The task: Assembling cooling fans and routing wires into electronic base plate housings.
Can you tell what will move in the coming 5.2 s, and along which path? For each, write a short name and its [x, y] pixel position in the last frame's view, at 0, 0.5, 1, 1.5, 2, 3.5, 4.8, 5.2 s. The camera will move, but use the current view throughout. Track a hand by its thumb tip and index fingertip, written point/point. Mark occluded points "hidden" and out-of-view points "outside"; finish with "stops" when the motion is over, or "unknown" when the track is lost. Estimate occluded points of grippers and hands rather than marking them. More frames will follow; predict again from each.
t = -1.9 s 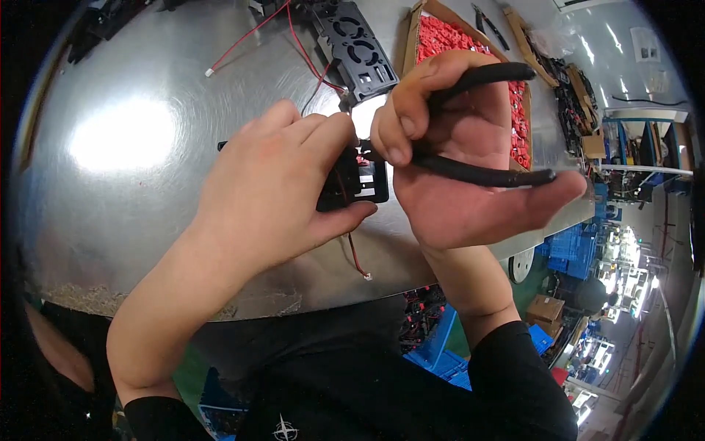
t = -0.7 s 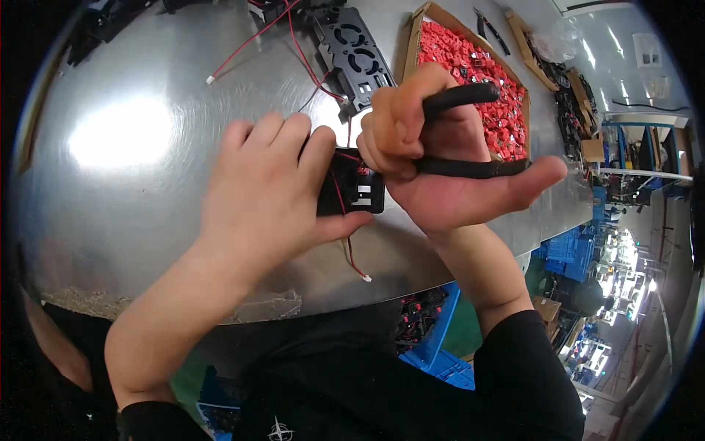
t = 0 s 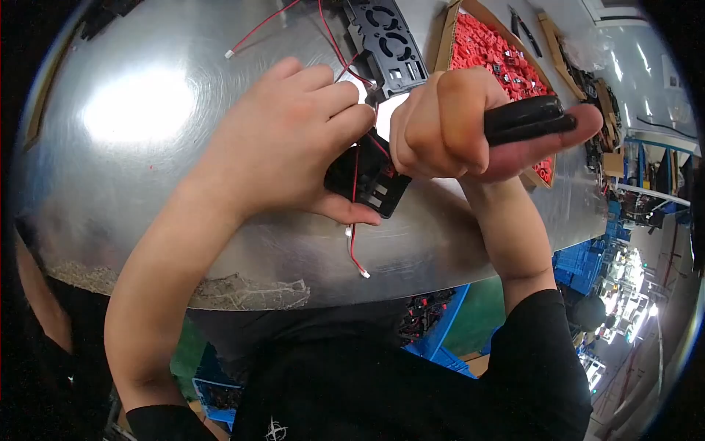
black-handled cutting pliers: [485, 130] [480, 119] [485, 165] [489, 153] [487, 149] [504, 118] [346, 165] [537, 189]
black fan housing with wires: [347, 171] [353, 169] [356, 166] [362, 166] [363, 167] [370, 208] [302, 127] [363, 160]
left hand: [359, 207]/[351, 126] [360, 206]/[355, 125] [366, 205]/[352, 134] [373, 202]/[355, 133] [382, 201]/[354, 137] [336, 217]/[402, 172] [267, 165]/[223, 134] [342, 181]/[348, 118]
right hand: [600, 132]/[479, 157] [619, 118]/[426, 162] [580, 279]/[495, 104] [599, 244]/[484, 86] [604, 237]/[504, 83] [547, 197]/[462, 71] [332, 220]/[326, 136] [604, 184]/[504, 104]

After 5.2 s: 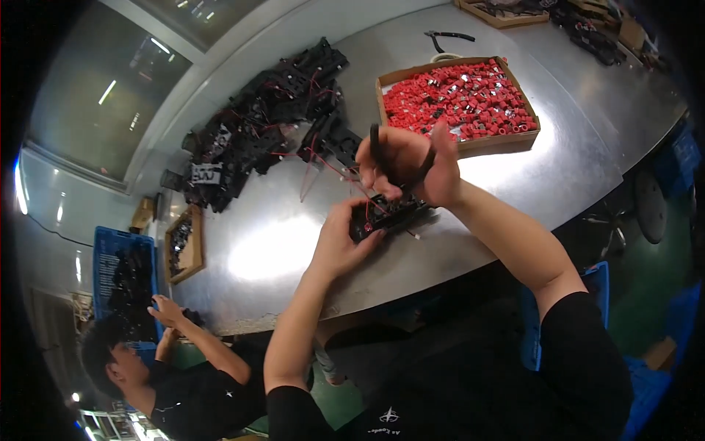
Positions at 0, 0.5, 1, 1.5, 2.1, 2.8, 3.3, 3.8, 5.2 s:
black-handled cutting pliers: [399, 176] [395, 193] [412, 199] [417, 203] [396, 208] [432, 180] [402, 191] [426, 179] [436, 219]
black fan housing with wires: [386, 217] [388, 230] [399, 230] [400, 227] [400, 232] [405, 228] [405, 229] [406, 227] [409, 238]
left hand: [380, 234]/[364, 201] [403, 237]/[386, 210] [408, 237]/[392, 215] [409, 234]/[390, 202] [411, 232]/[389, 201] [413, 235]/[386, 212] [414, 236]/[391, 211] [414, 237]/[386, 210] [397, 254]/[382, 216]
right hand: [446, 121]/[361, 161] [453, 170]/[363, 175] [390, 196]/[355, 185] [399, 212]/[357, 195] [344, 235]/[353, 197] [417, 133]/[382, 209] [332, 190]/[377, 231] [422, 155]/[369, 172] [423, 244]/[425, 214]

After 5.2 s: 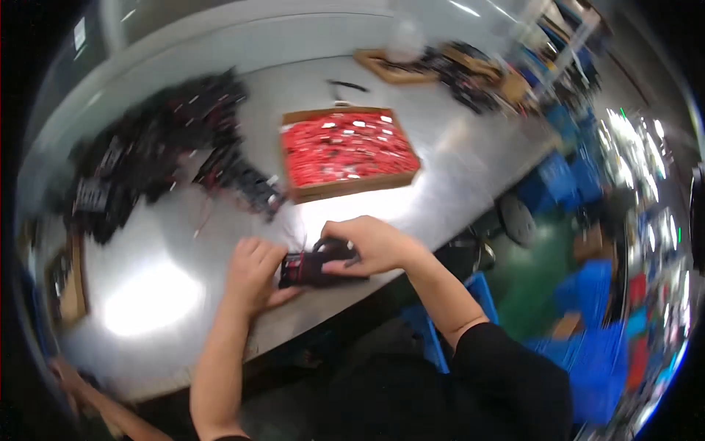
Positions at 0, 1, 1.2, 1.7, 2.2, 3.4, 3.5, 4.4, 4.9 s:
black-handled cutting pliers: [336, 249] hidden hidden hidden [413, 325] [403, 209] stops
black fan housing with wires: [314, 269] [447, 333] hidden hidden hidden hidden hidden hidden hidden
black fan housing with wires: [252, 187] [252, 187] [252, 187] [263, 219] [256, 260] [233, 233] [235, 230] [251, 245] [258, 258]
small red socket connector: hidden hidden hidden hidden hidden hidden hidden [276, 196] [266, 223]
left hand: [301, 287]/[285, 250] [305, 265]/[303, 257] [323, 189]/[319, 180] [306, 180]/[298, 160] [280, 289]/[266, 232] [203, 213]/[214, 205] [207, 215]/[216, 205] [247, 239]/[220, 197] [253, 247]/[235, 200]
right hand: [330, 272]/[328, 244] [451, 335]/[452, 335] [414, 313]/[416, 308] [403, 313]/[406, 302] [413, 337]/[396, 322] [349, 164]/[349, 154] [344, 158]/[346, 150] [277, 200]/[270, 190] [268, 228]/[259, 221]

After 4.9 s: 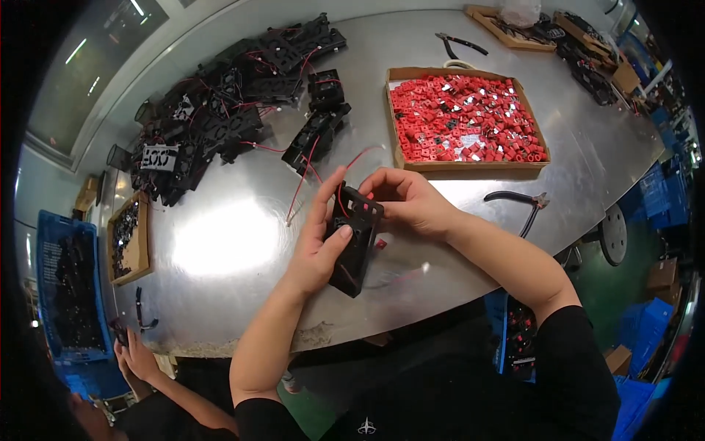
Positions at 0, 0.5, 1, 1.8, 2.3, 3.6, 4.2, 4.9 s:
black fan housing with wires: [352, 240] [340, 242] [344, 246] [339, 254] [335, 258] [337, 250] stops
small red socket connector: [369, 201] [376, 207] [365, 216] [354, 238] [351, 237] [361, 235] stops
left hand: [350, 229]/[332, 169] [370, 252]/[334, 172] [378, 253]/[347, 172] [358, 274]/[367, 205] [357, 266]/[366, 202] [334, 250]/[355, 208] [285, 218]/[276, 233] [356, 259]/[350, 210]
right hand: [370, 208]/[360, 197] [377, 216]/[366, 202] [374, 212]/[364, 204] [378, 197]/[368, 200] [380, 302]/[367, 302] [385, 262]/[368, 216] stops

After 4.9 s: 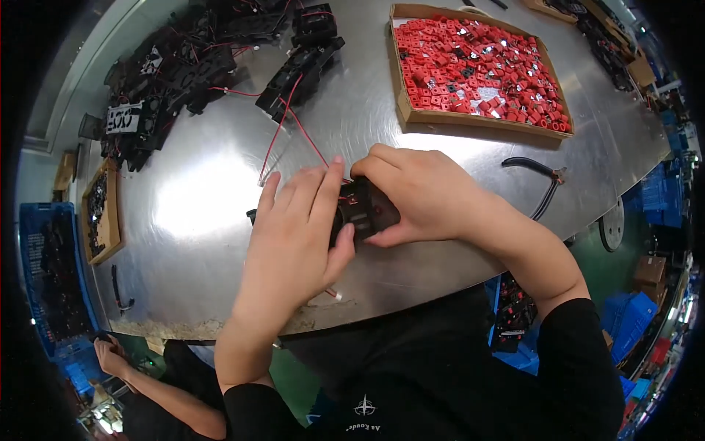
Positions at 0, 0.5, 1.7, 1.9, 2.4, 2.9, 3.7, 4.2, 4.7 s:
black fan housing with wires: [325, 218] [328, 214] [299, 189] [291, 183] [287, 182] [330, 217] [287, 191] [346, 222] [345, 222]
small red socket connector: [351, 200] [360, 197] [324, 168] [314, 162] [310, 161] [360, 199] [295, 166] hidden hidden
small red socket connector: [377, 209] [377, 209] [393, 190] [387, 191] [373, 230] [384, 201] [400, 158] [377, 196] [372, 201]
left hand: [345, 229]/[339, 168] [361, 239]/[336, 182] [333, 206]/[300, 162] [325, 199]/[290, 157] [313, 195]/[282, 157] [357, 239]/[333, 186] [318, 200]/[276, 174] [377, 242]/[348, 198] [374, 241]/[347, 197]
right hand: [376, 233]/[362, 177] [379, 187]/[359, 147] [400, 193]/[400, 176] [397, 193]/[393, 181] [391, 232]/[381, 218] [413, 166]/[406, 157] [409, 159]/[406, 147] [389, 200]/[383, 187] [383, 206]/[380, 194]

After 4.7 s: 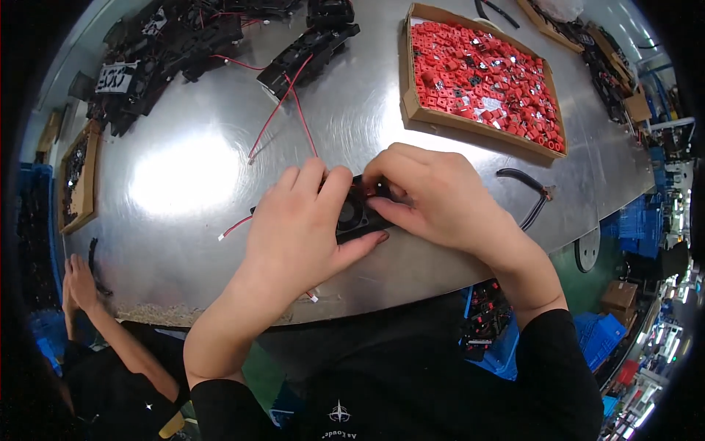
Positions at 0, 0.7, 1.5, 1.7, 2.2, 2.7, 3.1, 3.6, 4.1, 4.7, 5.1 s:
black-handled cutting pliers: [533, 192] [533, 192] [533, 192] [535, 189] [546, 178] [458, 163] [454, 167] [451, 170] [445, 161] [463, 148] [464, 137]
black fan housing with wires: [336, 212] [339, 209] [337, 203] [331, 199] [372, 189] [371, 207] [381, 207] [389, 207] [383, 206] [382, 198] [385, 194]
small red socket connector: hidden [366, 190] [357, 186] [355, 186] [397, 177] [399, 184] [401, 190] [406, 193] hidden hidden hidden
left hand: [362, 235]/[341, 186] [356, 235]/[342, 185] [361, 227]/[337, 179] [360, 226]/[329, 178] [398, 218]/[368, 170] [393, 229]/[378, 179] [390, 235]/[378, 187] [391, 234]/[380, 188] [392, 238]/[381, 187] [400, 228]/[384, 178] [396, 231]/[391, 178]
right hand: [379, 199]/[377, 186] [391, 222]/[380, 193] [407, 214]/[383, 185] [484, 236]/[464, 185] [591, 170]/[534, 101] [544, 190]/[437, 84] [566, 190]/[465, 65] [544, 258]/[458, 86] [575, 186]/[406, 120] [575, 119]/[448, 154] [556, 88]/[449, 150]

